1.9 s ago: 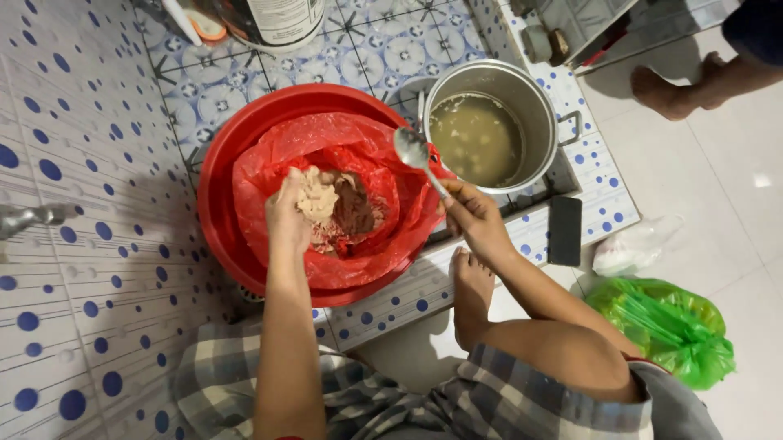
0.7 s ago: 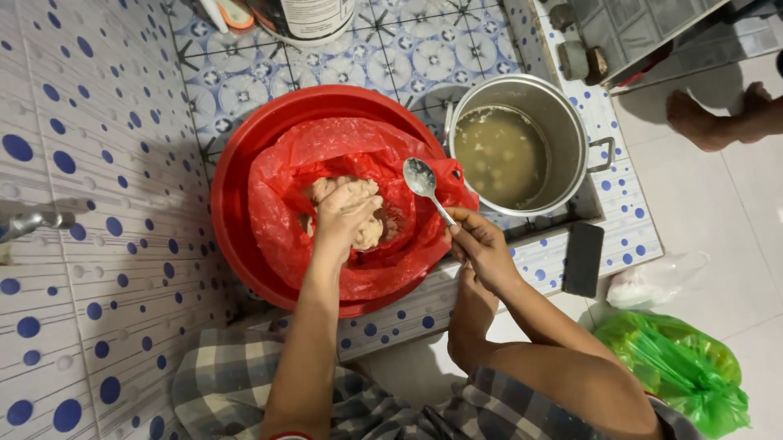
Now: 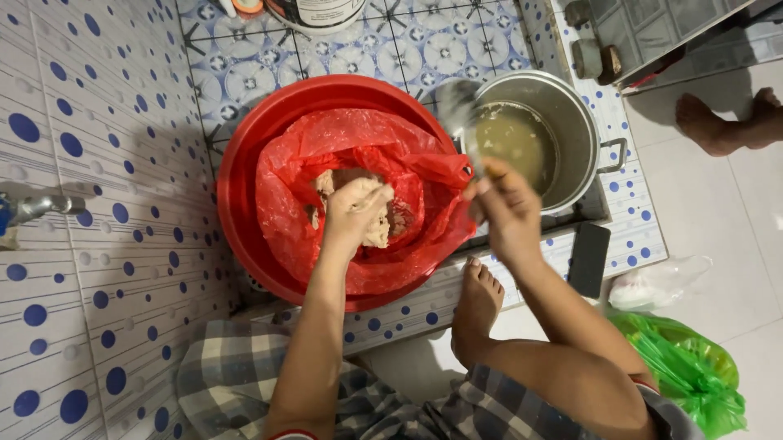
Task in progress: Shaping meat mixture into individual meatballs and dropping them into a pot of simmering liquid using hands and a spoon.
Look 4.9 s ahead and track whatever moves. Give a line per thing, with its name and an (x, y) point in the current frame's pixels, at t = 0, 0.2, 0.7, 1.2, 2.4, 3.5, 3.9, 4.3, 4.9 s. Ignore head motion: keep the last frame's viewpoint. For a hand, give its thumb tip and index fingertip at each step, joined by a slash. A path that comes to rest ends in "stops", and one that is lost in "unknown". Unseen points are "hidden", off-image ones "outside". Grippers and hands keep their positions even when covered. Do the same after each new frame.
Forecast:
metal spoon: (467, 137) (443, 157) (444, 176) (445, 177) (487, 160) (458, 176) (441, 178) (402, 185) (429, 194)
lump of meat mixture: (369, 210) (373, 205) (368, 201) (369, 202) (368, 196) (374, 192) (375, 191) (372, 197) (365, 201)
meatball: hidden hidden hidden hidden hidden hidden (371, 186) (367, 188) (409, 183)
left hand: (389, 191)/(386, 189) (395, 203)/(381, 193) (393, 191)/(381, 196) (388, 199)/(374, 194) (389, 185)/(375, 196) (396, 180)/(389, 189) (409, 192)/(392, 187) (403, 192)/(391, 196) (382, 198)/(380, 198)
right hand: (488, 179)/(488, 156) (465, 198)/(459, 175) (465, 213)/(457, 193) (466, 215)/(457, 194) (497, 203)/(493, 180) (481, 212)/(470, 192) (474, 202)/(461, 189) (437, 204)/(425, 195) (461, 207)/(457, 213)

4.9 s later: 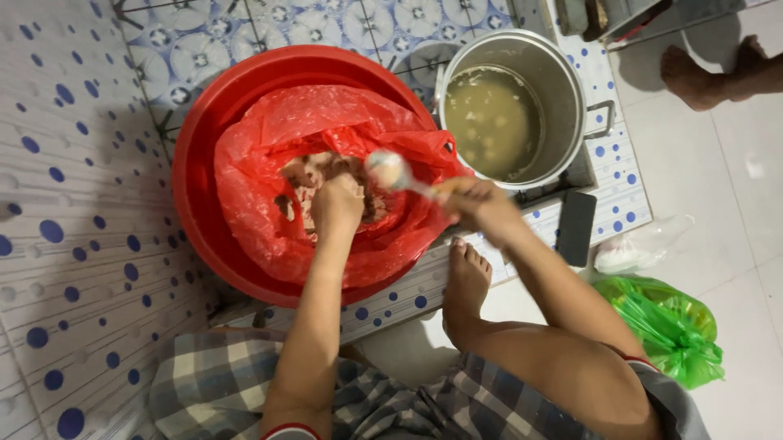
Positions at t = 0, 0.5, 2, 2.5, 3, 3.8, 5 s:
metal spoon: (410, 183) (498, 146) (317, 230) (509, 118) (447, 174) stops
lump of meat mixture: (343, 193) (345, 194) (330, 194) (328, 189) (316, 188) (345, 197) (350, 195)
left hand: (360, 189)/(358, 189) (362, 193)/(358, 194) (370, 202)/(358, 207) (322, 169)/(324, 179) (342, 171)/(318, 167) (369, 188)/(356, 181) (365, 178)/(355, 167)
right hand: (444, 196)/(440, 202) (511, 156)/(504, 151) (395, 225)/(380, 229) (507, 163)/(509, 141) (466, 207)/(460, 188) stops

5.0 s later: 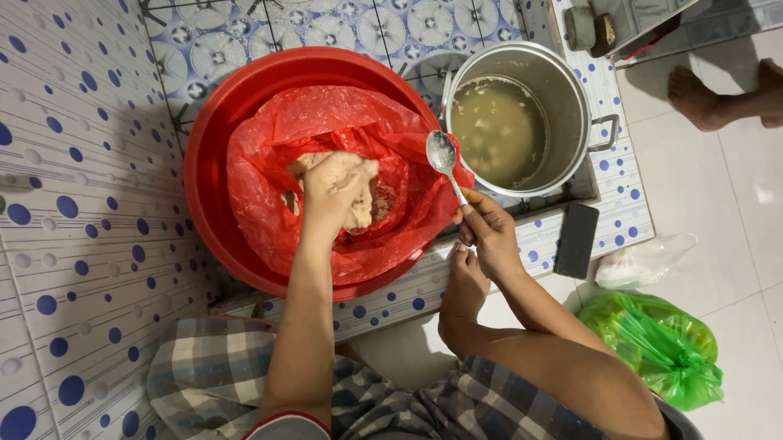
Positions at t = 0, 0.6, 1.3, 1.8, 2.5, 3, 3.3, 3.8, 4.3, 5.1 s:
metal spoon: (450, 175) (449, 175) (405, 161) (387, 187) (507, 133) (595, 127) (646, 124) (634, 119) (632, 121) (598, 197)
metal pot: (517, 119) (517, 119) (517, 119) (517, 119) (517, 119) (517, 119) (519, 118) (510, 117) (511, 115) (508, 144)
lump of meat mixture: (351, 187) (350, 187) (360, 189) (347, 190) (349, 188) (346, 182) (335, 201) (324, 206) (334, 202) (346, 206)
meatball: hidden hidden (354, 174) (359, 182) (491, 119) hidden hidden hidden hidden hidden
left hand: (366, 170)/(357, 160) (381, 178)/(363, 175) (389, 188)/(374, 178) (364, 184)/(364, 182) (367, 186)/(363, 187) (364, 172)/(356, 174) (359, 201)/(328, 185) (342, 215)/(322, 209) (337, 177)/(333, 190) (357, 185)/(347, 187)
right hand: (467, 207)/(460, 187) (466, 207)/(460, 188) (444, 187)/(427, 173) (420, 209)/(407, 200) (518, 150)/(516, 146) (558, 145)/(555, 140) (616, 139)/(626, 148) (613, 135)/(614, 137) (611, 135)/(607, 147) (588, 209)/(583, 227)

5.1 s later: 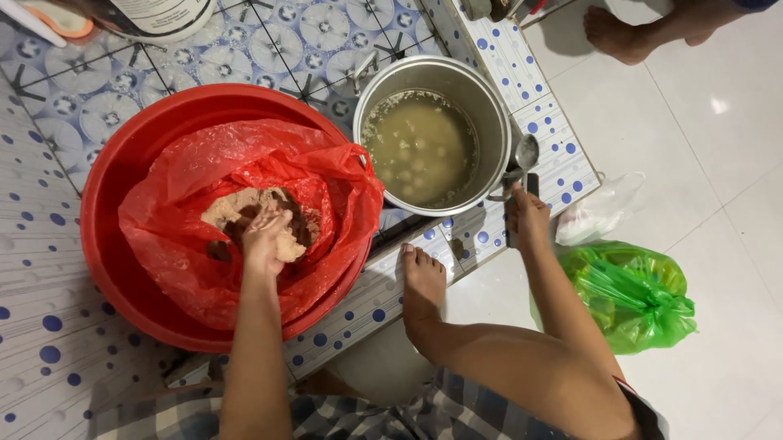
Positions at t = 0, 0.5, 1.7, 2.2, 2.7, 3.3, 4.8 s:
metal spoon: (525, 170) hidden (401, 170) (393, 172) (391, 175) (386, 178) (287, 223)
lump of meat mixture: (279, 237) (254, 227) (248, 224) (243, 227) (249, 229) (253, 227) (268, 228)
left hand: (285, 213)/(275, 218) (229, 197)/(240, 194) (276, 210)/(257, 204) (240, 201)/(254, 212) (277, 212)/(262, 215) (284, 215)/(264, 207) (289, 219)/(290, 219)
right hand: (519, 184)/(518, 202) (439, 165)/(424, 159) (406, 205)/(400, 195) (401, 208)/(393, 199) (399, 209)/(391, 202) (395, 212)/(387, 204) (320, 235)/(312, 227)

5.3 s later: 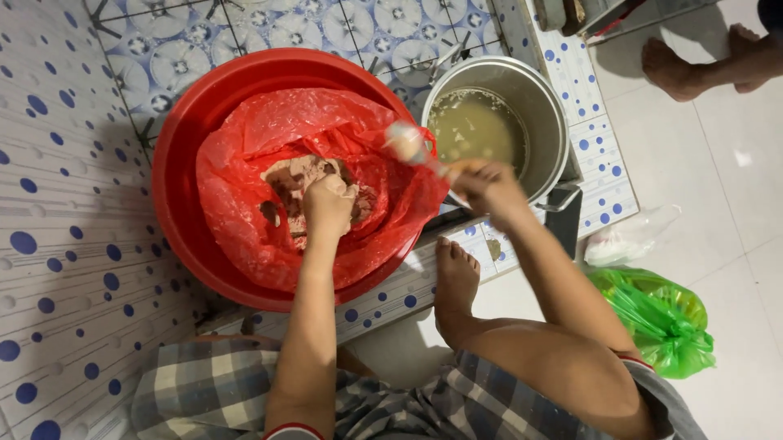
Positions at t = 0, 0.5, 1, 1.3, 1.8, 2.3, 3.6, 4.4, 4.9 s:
metal spoon: (428, 160) (478, 143) (528, 119) (392, 148) (522, 100) (495, 124) (423, 175) stops
lump of meat mixture: (335, 192) (328, 189) (310, 211) (331, 209) (321, 203) (318, 191) (329, 191) stops
left hand: (351, 189)/(348, 193) (338, 179)/(330, 180) (320, 215)/(311, 211) (343, 201)/(336, 199) (334, 190)/(325, 186) (316, 165)/(318, 172) (354, 184)/(337, 173) (361, 185)/(342, 170) (344, 171)/(337, 179)
right hand: (447, 177)/(444, 176) (491, 161)/(484, 153) (527, 138)/(523, 134) (434, 174)/(428, 161) (507, 125)/(515, 113) (492, 159)/(494, 145) (436, 206)/(430, 191) stops

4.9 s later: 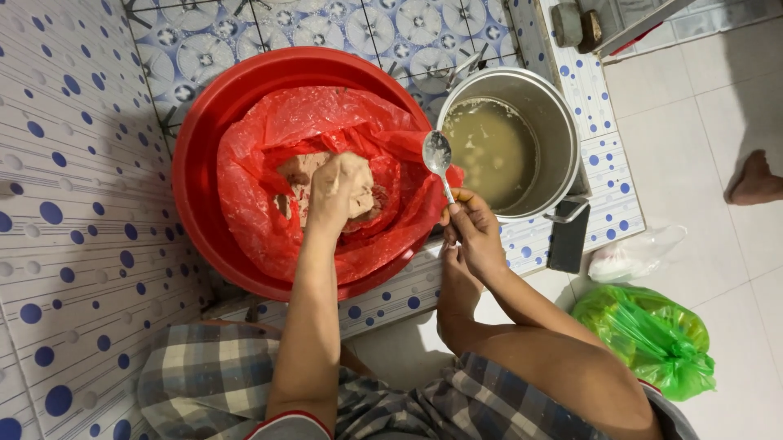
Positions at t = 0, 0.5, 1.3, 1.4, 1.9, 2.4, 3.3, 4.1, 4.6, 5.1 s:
metal spoon: (442, 175) (417, 166) (395, 193) (398, 199) (489, 161) (510, 113) (456, 219) (668, 412) (698, 320) (656, 315)
lump of meat mixture: (351, 183) (360, 186) (353, 188) (351, 189) (353, 187) (366, 194) (304, 186) (285, 224) (273, 250) (328, 288)
meatball: hidden (357, 175) (372, 185) (374, 189) (475, 151) hidden hidden hidden hidden hidden
left hand: (368, 165)/(360, 172) (391, 185)/(375, 174) (369, 187)/(369, 184) (371, 187)/(370, 180) (372, 186)/(366, 189) (390, 168)/(358, 186) (323, 163)/(311, 154) (284, 188)/(287, 171) (303, 229)/(283, 219) (329, 256)/(336, 222)
right hand: (455, 206)/(450, 190) (442, 194)/(435, 179) (423, 208)/(416, 208) (430, 207)/(423, 206) (497, 172)/(495, 168) (512, 148)/(509, 136) (492, 238)/(476, 229) outside/(668, 439) (671, 372)/(671, 369) (651, 361)/(639, 344)

